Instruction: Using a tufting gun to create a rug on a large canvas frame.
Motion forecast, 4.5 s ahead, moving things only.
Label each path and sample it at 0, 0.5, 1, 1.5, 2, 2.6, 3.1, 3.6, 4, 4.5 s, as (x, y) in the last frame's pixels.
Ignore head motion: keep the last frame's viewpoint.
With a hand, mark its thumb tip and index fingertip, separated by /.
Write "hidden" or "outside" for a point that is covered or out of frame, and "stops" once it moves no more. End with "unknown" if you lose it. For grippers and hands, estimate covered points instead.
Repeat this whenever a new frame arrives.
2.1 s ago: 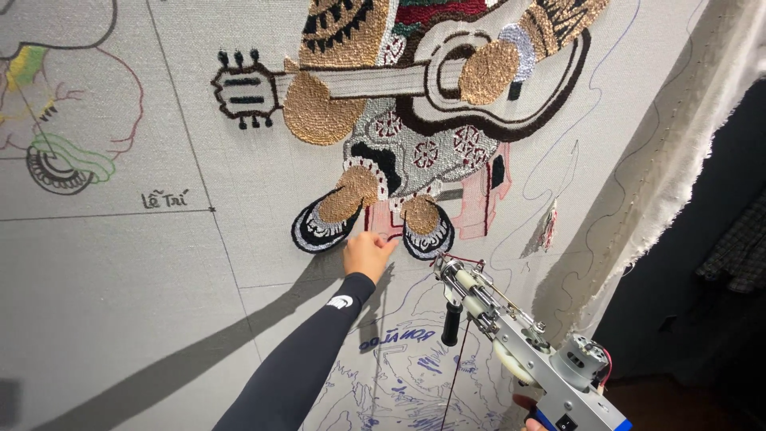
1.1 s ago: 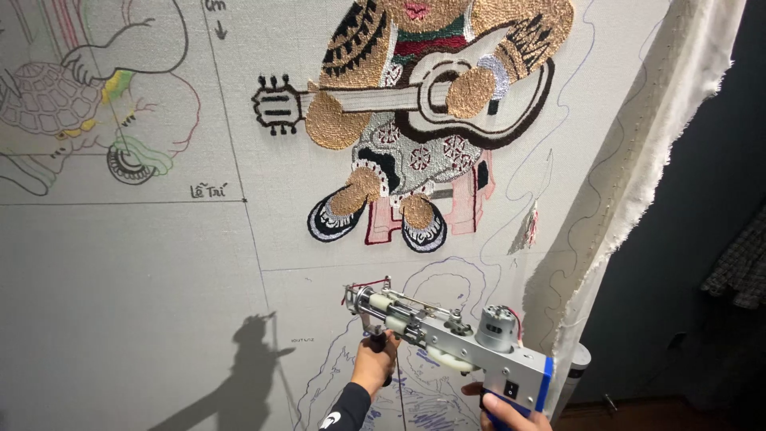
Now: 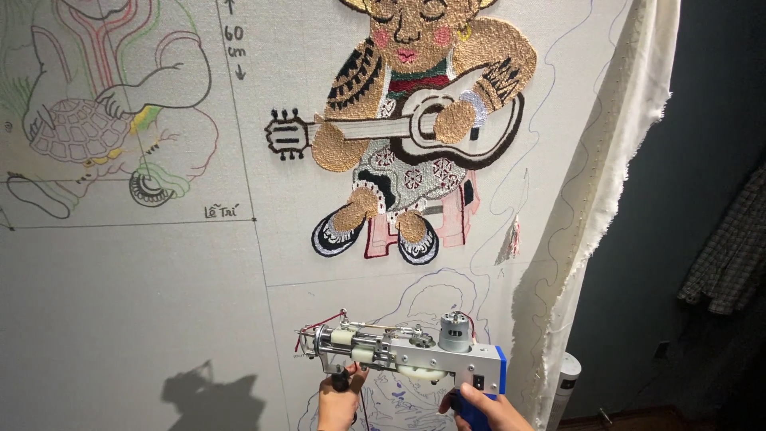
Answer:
blue and silver tufting gun: (419, 362) (404, 362) (395, 325) (234, 265) (328, 287) (431, 276) (501, 303) (516, 311) stops
dark red yarn strand: (364, 409) (364, 409) (358, 384) (430, 317) (537, 217) (429, 293) stops
left hand: (364, 369)/(362, 369) (352, 369)/(356, 375) (336, 329)/(347, 333) (195, 286)/(205, 287) (282, 299)/(292, 302) (375, 284)/(383, 289) (433, 290)/(437, 295) (451, 297)/(450, 304) (460, 295)/(452, 302) (460, 294)/(443, 299)
right hand: (462, 384)/(452, 392) (488, 387)/(441, 372) outside/(360, 410) unknown

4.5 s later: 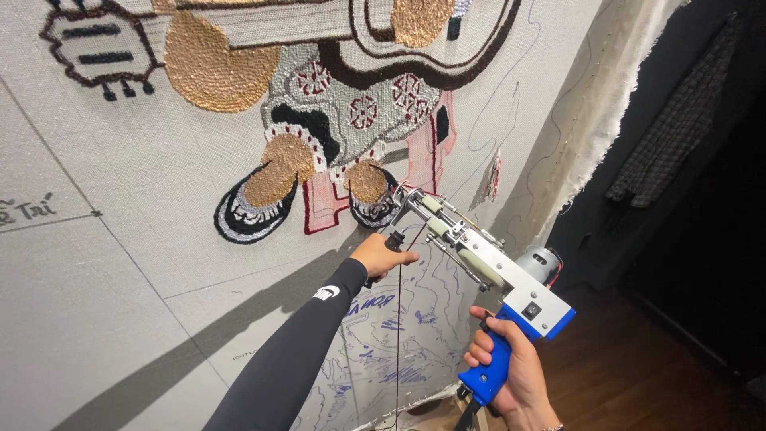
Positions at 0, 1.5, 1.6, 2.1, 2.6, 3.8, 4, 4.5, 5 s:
blue and silver tufting gun: (500, 275) (476, 256) stops
left hand: (416, 258)/(394, 265) (390, 233)/(369, 233) (387, 232)/(366, 233) (374, 227)/(361, 212) (369, 225)/(361, 220) (375, 222)/(368, 215) stops
right hand: (492, 321)/(472, 312) (455, 294)/(439, 284) (451, 293)/(437, 284) (441, 299)/(429, 288) (442, 294)/(434, 294) (450, 295)/(439, 291) stops

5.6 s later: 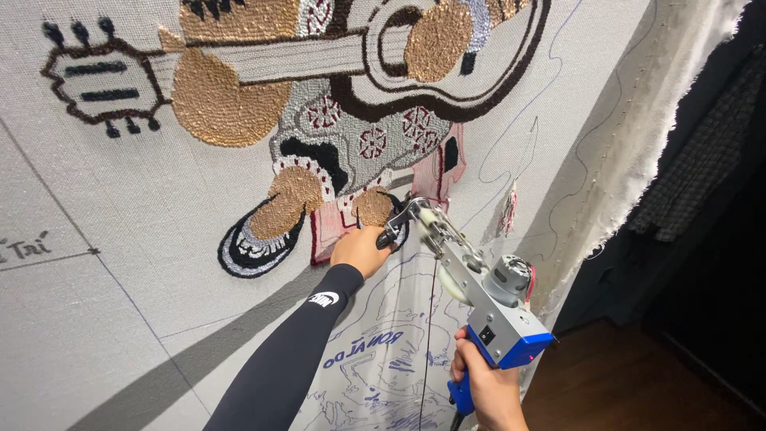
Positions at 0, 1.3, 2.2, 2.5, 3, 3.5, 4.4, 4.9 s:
blue and silver tufting gun: (482, 293) (474, 293) (474, 287) (473, 286) (470, 288) (466, 283) (465, 282) (468, 275)
left hand: (392, 246)/(388, 242) (395, 240)/(389, 238) (393, 238)/(386, 234) (396, 235)/(387, 232) (396, 236)/(386, 231) (387, 232)/(375, 231) (387, 228)/(375, 225) (389, 224)/(377, 219)
right hand: (459, 342)/(459, 336) (461, 345)/(460, 336) (462, 345)/(466, 334) (462, 344)/(467, 330) (463, 343)/(469, 328) (463, 342)/(474, 324) (460, 338)/(471, 321) (460, 335)/(470, 318)

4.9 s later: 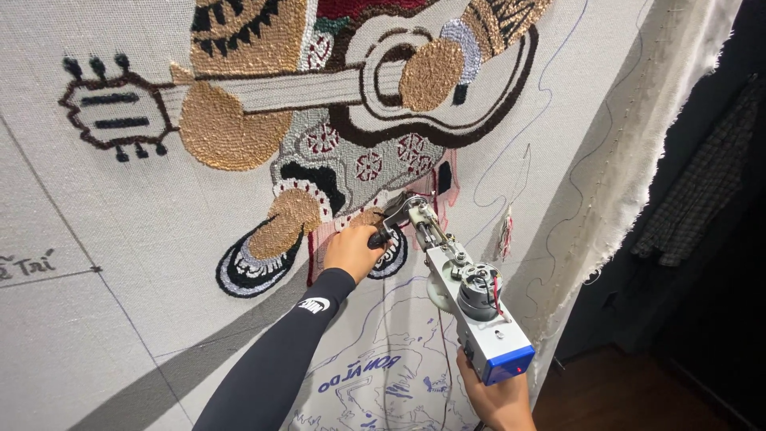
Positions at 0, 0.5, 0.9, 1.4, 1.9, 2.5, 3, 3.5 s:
right hand: (459, 358)/(469, 340) (460, 355)/(468, 342) (481, 352)/(488, 336) (494, 350)/(491, 317) stops

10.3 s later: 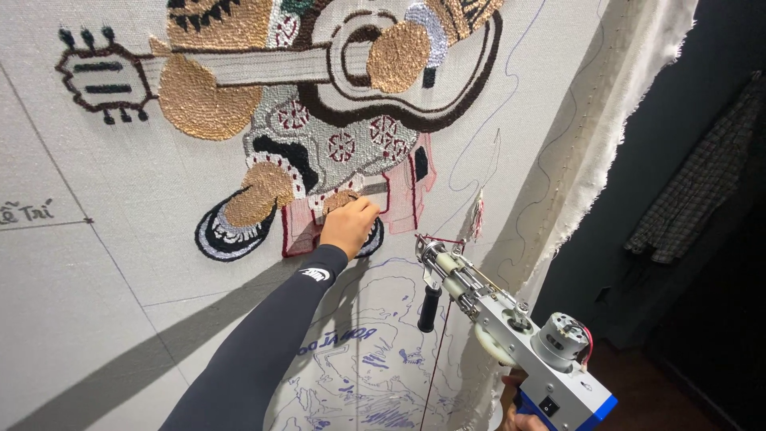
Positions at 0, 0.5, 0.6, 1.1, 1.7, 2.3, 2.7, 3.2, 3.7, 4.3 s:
blue and silver tufting gun: hidden hidden hidden (515, 336) (507, 333) (497, 324) (502, 329) (506, 330) (502, 327) (461, 268)
dark red yarn strand: (436, 365) (436, 365) (436, 365) (436, 365) (436, 365) (436, 365) (436, 365) (436, 365) (436, 365) (421, 337)
left hand: (373, 216)/(374, 214) (399, 284)/(388, 280) (418, 304)/(407, 283) (433, 299)/(435, 299) (419, 300)/(418, 305) (413, 302)/(412, 308) (416, 308)/(413, 309) (414, 305)/(417, 311) (412, 295)/(418, 300) (367, 279)/(376, 277)

